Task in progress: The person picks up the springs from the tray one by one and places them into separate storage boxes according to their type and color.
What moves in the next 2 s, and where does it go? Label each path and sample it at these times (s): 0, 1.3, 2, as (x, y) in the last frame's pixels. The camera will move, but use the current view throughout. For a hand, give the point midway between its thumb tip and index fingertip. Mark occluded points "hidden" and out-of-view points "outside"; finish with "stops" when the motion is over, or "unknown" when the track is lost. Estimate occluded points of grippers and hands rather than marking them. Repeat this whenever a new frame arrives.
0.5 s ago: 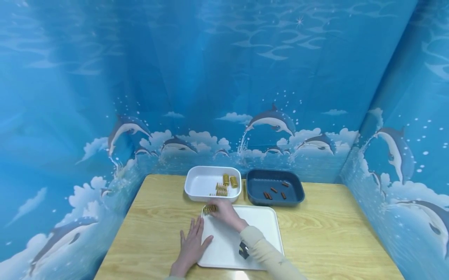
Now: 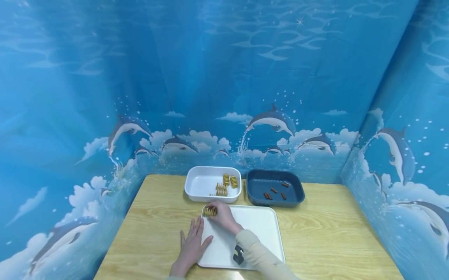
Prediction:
gold coil spring: (210, 211) (213, 185) (205, 190)
right hand: (206, 213) (208, 184) (204, 191)

